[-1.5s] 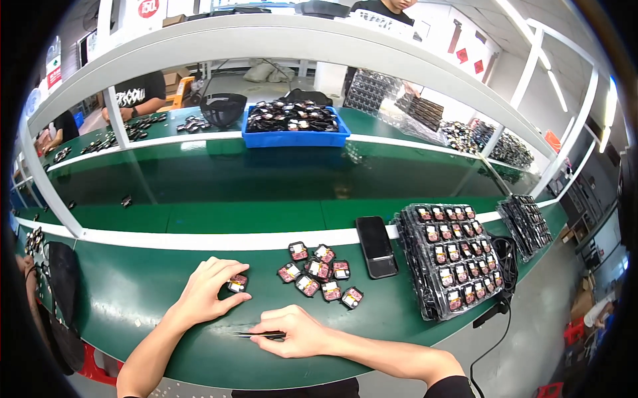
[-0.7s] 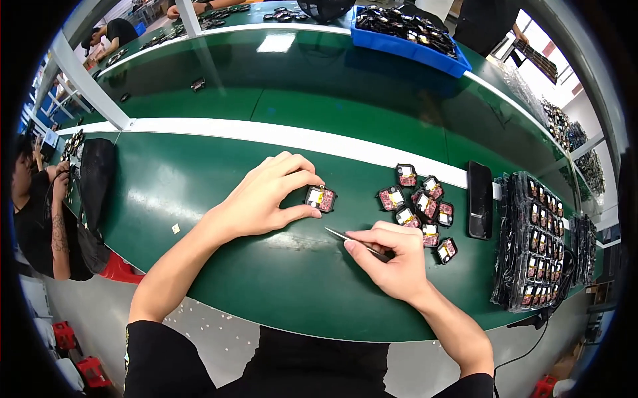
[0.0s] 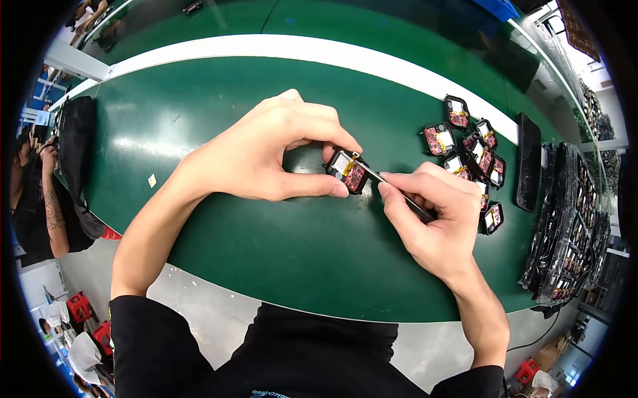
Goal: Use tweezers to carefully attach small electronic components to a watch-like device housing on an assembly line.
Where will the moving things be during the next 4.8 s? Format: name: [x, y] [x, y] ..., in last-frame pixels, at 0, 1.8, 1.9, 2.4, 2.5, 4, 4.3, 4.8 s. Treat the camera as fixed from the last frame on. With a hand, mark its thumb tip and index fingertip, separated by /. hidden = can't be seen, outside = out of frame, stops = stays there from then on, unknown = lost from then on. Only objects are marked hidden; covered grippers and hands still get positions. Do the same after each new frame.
metal tweezers: [393, 188] [393, 187] [393, 188] [388, 193] [388, 193] [345, 237] [345, 236] [350, 233]
black watch housing with red circuit board: [348, 171] [346, 176] [346, 176] [343, 176] [344, 176] [472, 109] [474, 126] [490, 143]
black watch housing with red circuit board: [191, 7] [191, 7] [191, 7] [191, 7] [191, 7] [191, 7] [191, 7] [273, 0]
left hand: [332, 196]/[358, 154] [327, 200]/[356, 160] [328, 201]/[356, 161] [326, 199]/[349, 164] [326, 198]/[349, 163] [455, 126]/[464, 95] [471, 144]/[478, 122] [294, 2]/outside
right hand: [389, 187]/[388, 178] [388, 187]/[387, 179] [388, 187]/[387, 179] [384, 192]/[382, 182] [385, 191]/[383, 182] [348, 246]/[342, 236] [342, 246]/[336, 237] [346, 244]/[341, 231]

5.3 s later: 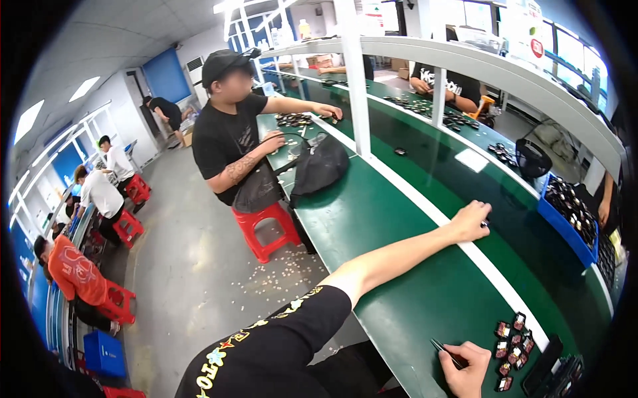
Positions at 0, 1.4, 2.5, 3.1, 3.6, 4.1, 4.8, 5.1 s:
metal tweezers: [449, 355] hidden [447, 354] [466, 349] [473, 344] stops
black watch housing with red circuit board: [485, 221] [473, 292] [473, 292] [464, 295] [457, 325] stops
left hand: [487, 231]/[488, 214] outside/[490, 387] [522, 288]/[515, 285] [453, 304]/[470, 289] [446, 330]/[469, 319] stops

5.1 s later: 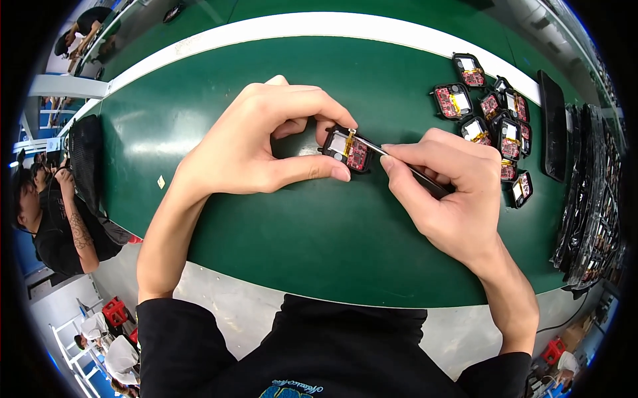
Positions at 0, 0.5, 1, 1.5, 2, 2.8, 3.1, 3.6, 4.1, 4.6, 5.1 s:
metal tweezers: [401, 165] [406, 164] [392, 161] [399, 167] [400, 171] [399, 170] [400, 170] [397, 170] [398, 173] [399, 182] [391, 185]
black watch housing with red circuit board: [347, 149] [347, 147] [344, 148] [339, 156] [341, 161] [340, 161] [340, 160] [339, 163] [340, 162] [341, 165] [326, 149]
left hand: [332, 180]/[346, 128] [331, 175]/[342, 126] [326, 176]/[344, 126] [320, 185]/[342, 133] [322, 189]/[341, 145] [321, 188]/[342, 143] [324, 191]/[343, 144] [324, 188]/[339, 149] [323, 188]/[339, 147] [325, 193]/[343, 149] [330, 180]/[337, 135]
right hand: [395, 162]/[393, 157] [399, 162]/[399, 151] [388, 161]/[382, 144] [393, 166]/[386, 154] [392, 170]/[386, 158] [393, 171]/[386, 158] [394, 172]/[387, 159] [393, 171]/[388, 160] [392, 173]/[386, 161] [393, 181]/[391, 172] [385, 184]/[381, 169]

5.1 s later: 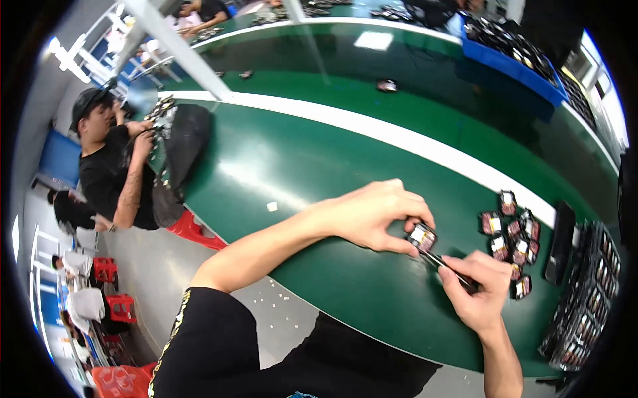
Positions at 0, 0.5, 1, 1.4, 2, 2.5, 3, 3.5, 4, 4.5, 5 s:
metal tweezers: [449, 271] [452, 272] [432, 283] [431, 280] [430, 283] [436, 285] [443, 281] [470, 264] [465, 257] stops
black watch housing with red circuit board: [422, 237] [436, 224] [433, 213] [500, 205] stops
black watch housing with red circuit board: [387, 86] [387, 86] [387, 86] [387, 86] [427, 101] [444, 189] [442, 195] [440, 231] [438, 240] stops
left hand: [410, 257]/[425, 230] [432, 244]/[440, 215] [424, 226]/[438, 196] [479, 208]/[496, 180] [432, 106]/[428, 89] [422, 199]/[455, 161] [438, 215]/[442, 179] [427, 249]/[447, 221] [425, 257]/[447, 229] stops
right hand: [444, 269]/[447, 259] [450, 272]/[449, 263] [422, 283]/[423, 274] [425, 282]/[424, 272] [422, 287]/[422, 276] [428, 286]/[428, 276] [433, 282]/[433, 272] [463, 262]/[466, 253] [462, 255]/[463, 253] [464, 255]/[465, 250] [460, 256]/[464, 245]

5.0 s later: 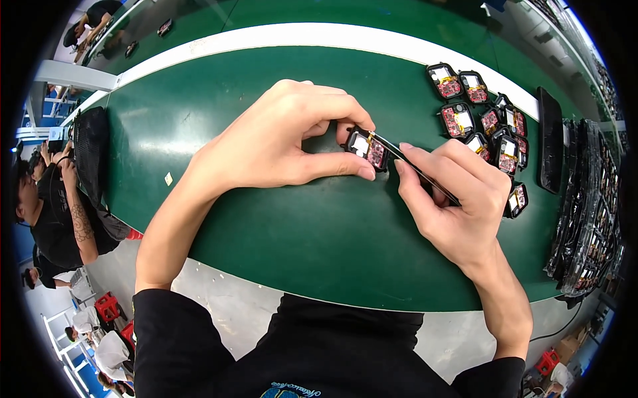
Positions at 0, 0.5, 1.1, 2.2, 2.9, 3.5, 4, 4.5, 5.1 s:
metal tweezers: [415, 168] [415, 166] [414, 170] [412, 175] [410, 177] [392, 212] [387, 207] [365, 191] [370, 192]
black watch housing with red circuit board: [367, 149] [363, 152] [360, 156] [359, 159] [359, 159] [361, 145] [397, 114] stops
black watch housing with red circuit board: [164, 27] [164, 27] [164, 27] [164, 27] [164, 27] [164, 27] [164, 27] [224, 16] [305, 78]
left hand: [357, 179]/[371, 132] [341, 181]/[366, 133] [342, 183]/[370, 138] [346, 188]/[369, 148] [347, 188]/[370, 146] [351, 175]/[369, 131] [336, 96]/[360, 39] [238, 16]/[221, 2] [301, 100]/[318, 54]
right hand: [407, 167]/[408, 151] [408, 165]/[406, 153] [408, 171]/[406, 159] [405, 175]/[404, 165] [405, 177]/[405, 170] [380, 214]/[376, 200] [372, 213]/[367, 198] [360, 201]/[358, 189] [362, 201]/[357, 188]

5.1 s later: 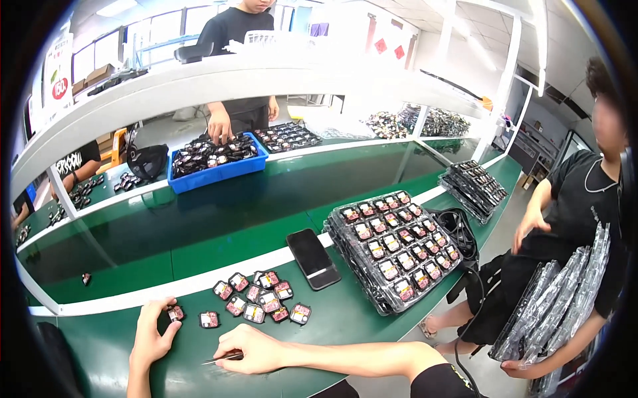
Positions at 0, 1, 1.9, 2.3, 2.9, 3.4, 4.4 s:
metal tweezers: [223, 358] [236, 338] [233, 339] [230, 337] [233, 339] stops
black watch housing with red circuit board: [175, 312] [187, 340] stops
left hand: [175, 327]/[170, 301] [210, 356]/[207, 334] stops
right hand: [221, 363]/[217, 359] [231, 338]/[226, 335] stops

